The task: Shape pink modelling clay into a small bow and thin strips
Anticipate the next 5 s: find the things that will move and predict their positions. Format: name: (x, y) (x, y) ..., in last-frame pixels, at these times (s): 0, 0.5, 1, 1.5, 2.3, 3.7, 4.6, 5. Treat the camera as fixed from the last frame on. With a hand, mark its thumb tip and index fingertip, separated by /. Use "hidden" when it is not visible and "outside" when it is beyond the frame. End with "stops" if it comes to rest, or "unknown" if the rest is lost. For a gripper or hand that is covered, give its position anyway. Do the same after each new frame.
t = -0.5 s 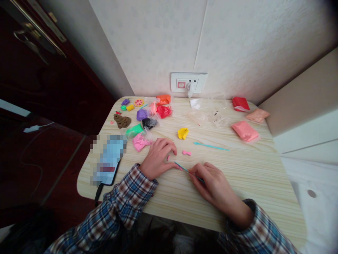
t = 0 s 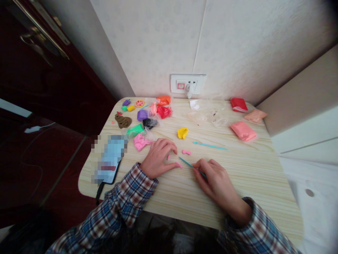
teal plastic clay knife: (193, 167) (191, 169) (191, 170) (193, 168) (186, 172) (192, 173) (193, 167) (193, 169)
left hand: (184, 168)/(177, 155) (185, 169)/(182, 151) (185, 169)/(182, 151) (184, 169)/(181, 151) (183, 169)/(180, 150) (184, 169)/(179, 140) (183, 169)/(179, 142) (184, 167)/(180, 143)

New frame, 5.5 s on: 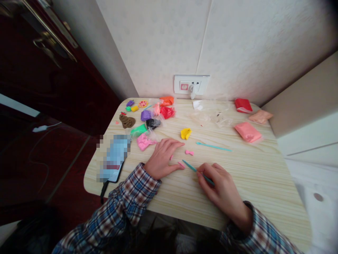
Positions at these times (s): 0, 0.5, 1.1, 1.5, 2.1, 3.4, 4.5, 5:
teal plastic clay knife: (197, 171) (191, 175) (194, 169) (190, 170) (196, 169) (222, 158) stops
pink clay strip: (182, 166) (181, 167) (181, 167) (181, 167) (182, 167) (187, 166) stops
left hand: (188, 170)/(184, 145) (188, 170)/(185, 145) (187, 171)/(184, 144) (186, 171)/(184, 144) (187, 172)/(185, 145) (192, 170)/(190, 166) stops
right hand: (199, 173)/(198, 179) (196, 176)/(197, 184) (194, 173)/(195, 180) (193, 172)/(193, 179) (196, 170)/(196, 175) (192, 169)/(189, 167) (192, 169)/(191, 170) (194, 169)/(192, 171)

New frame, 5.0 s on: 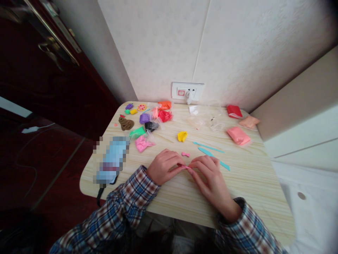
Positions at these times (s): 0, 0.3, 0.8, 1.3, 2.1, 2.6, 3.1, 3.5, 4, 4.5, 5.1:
pink clay strip: (186, 167) (186, 167) (187, 169) (188, 168) (182, 167) (184, 172) (188, 177) (192, 175) (192, 166) stops
left hand: (188, 168)/(185, 167) (188, 168)/(185, 167) (190, 170)/(187, 170) (191, 173)/(189, 171) (187, 170)/(181, 169) (189, 177)/(183, 174) (191, 182)/(190, 177) (200, 180)/(192, 179) (195, 169)/(191, 166) (194, 168)/(192, 170) (194, 168)/(193, 165)
right hand: (190, 170)/(188, 172) (190, 170)/(188, 172) (188, 172)/(187, 175) (189, 173)/(188, 176) (184, 173)/(183, 176) (191, 173)/(192, 170) (191, 174)/(187, 175) (193, 174)/(189, 168) (198, 167)/(196, 166) (195, 169)/(194, 166) (195, 168)/(195, 166)

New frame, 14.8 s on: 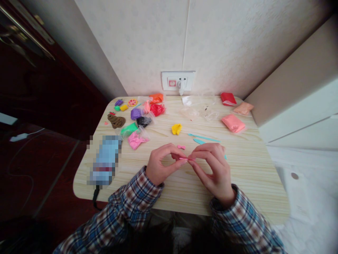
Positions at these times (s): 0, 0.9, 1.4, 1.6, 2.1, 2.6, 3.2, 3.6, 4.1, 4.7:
teal plastic clay knife: (198, 141) (198, 141) (198, 141) (198, 141) (198, 141) (198, 141) (198, 141) (198, 141) (211, 145) (215, 146)
pink clay strip: (186, 159) (188, 156) (188, 156) (188, 156) (187, 156) (187, 158) (190, 163) (190, 163) (192, 167) (190, 162)
left hand: (188, 160)/(186, 160) (185, 157)/(184, 155) (184, 157)/(183, 156) (184, 156)/(182, 157) (185, 157)/(185, 157) (186, 158)/(186, 158) (172, 150)/(175, 147) (182, 169)/(188, 162) (187, 177)/(195, 166) (185, 173)/(192, 167)
right hand: (190, 160)/(190, 159) (192, 159)/(190, 156) (193, 158)/(191, 155) (193, 158)/(191, 156) (191, 159)/(190, 156) (190, 160)/(187, 158) (193, 158)/(188, 158) (212, 156)/(212, 151) (216, 152)/(216, 151) (220, 153)/(218, 153)

